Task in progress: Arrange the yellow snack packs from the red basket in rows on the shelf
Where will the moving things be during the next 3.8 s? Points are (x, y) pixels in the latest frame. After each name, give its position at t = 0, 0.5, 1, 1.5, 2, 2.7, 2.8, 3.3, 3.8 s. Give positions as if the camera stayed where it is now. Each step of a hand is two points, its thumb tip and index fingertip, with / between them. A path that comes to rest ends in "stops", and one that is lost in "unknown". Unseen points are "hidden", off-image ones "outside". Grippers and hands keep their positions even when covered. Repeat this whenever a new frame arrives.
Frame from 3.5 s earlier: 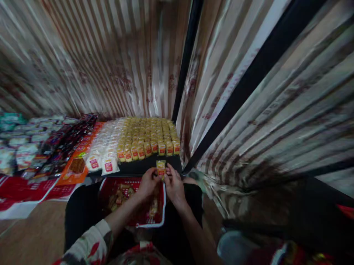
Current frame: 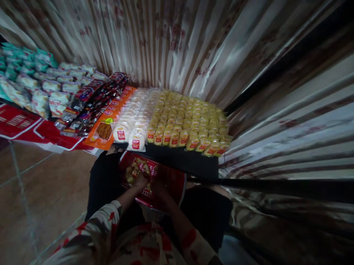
yellow snack pack: hidden hidden (152, 180) (159, 181) (167, 173) (180, 144) (181, 142) (185, 140) (185, 142)

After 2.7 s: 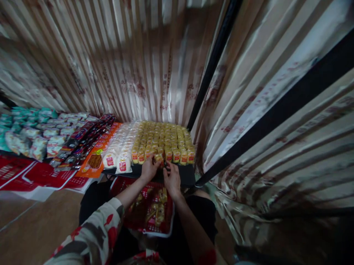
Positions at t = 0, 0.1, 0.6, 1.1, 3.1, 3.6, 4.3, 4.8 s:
left hand: (159, 162)/(157, 158) (160, 160)/(157, 156) (161, 158)/(159, 150) (161, 163)/(162, 161) (138, 200)/(140, 196) (140, 195)/(141, 192) (139, 187)/(138, 187) (145, 201)/(143, 190)

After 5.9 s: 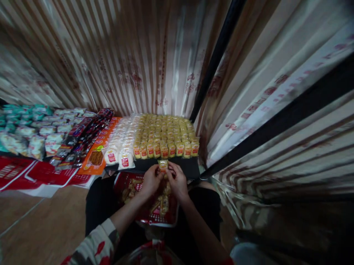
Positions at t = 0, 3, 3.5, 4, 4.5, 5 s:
yellow snack pack: (163, 167) (172, 154) stops
yellow snack pack: hidden hidden (146, 189) (153, 192) (165, 183) (178, 173)

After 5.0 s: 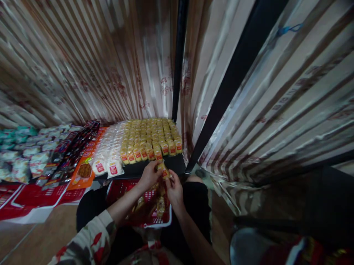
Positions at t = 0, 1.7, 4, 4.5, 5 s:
yellow snack pack: (164, 172) (165, 151) stops
yellow snack pack: hidden hidden (137, 204) (146, 192) (153, 182)
left hand: (160, 170)/(162, 163) (164, 168)/(167, 159) (128, 195)/(127, 192) (138, 189)/(141, 186) (145, 183)/(147, 175)
right hand: (167, 178)/(168, 171) (166, 165)/(164, 157) unknown

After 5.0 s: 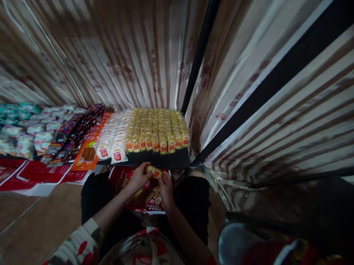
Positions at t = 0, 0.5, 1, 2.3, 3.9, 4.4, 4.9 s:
yellow snack pack: (155, 172) (174, 150) (181, 142) (180, 144) stops
left hand: (150, 172)/(151, 164) (173, 151)/(176, 145) (183, 147)/(184, 145) (174, 156)/(179, 152) (132, 190)/(133, 187) (128, 195)/(130, 193) (130, 188)/(131, 186)
right hand: (160, 176)/(162, 171) (171, 170)/(176, 159) (178, 163)/(183, 150) (178, 157)/(182, 145) (136, 186)/(137, 186) (138, 191)/(140, 190) (135, 190)/(136, 188)

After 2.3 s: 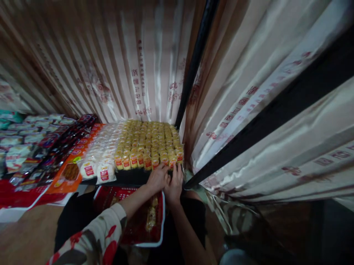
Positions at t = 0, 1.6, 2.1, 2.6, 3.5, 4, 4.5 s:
yellow snack pack: hidden hidden hidden (122, 213) (145, 196) (150, 194) (162, 162)
left hand: (167, 175)/(171, 170) (119, 214)/(120, 209) (113, 221)/(116, 216) (117, 211)/(118, 208) (140, 198)/(139, 198) (146, 204)/(150, 190) (164, 167)/(163, 158)
right hand: (170, 176)/(175, 163) (124, 209)/(125, 207) (126, 216)/(127, 213) (121, 214)/(123, 211) (151, 201)/(150, 197) (154, 198)/(151, 187) (166, 184)/(172, 171)

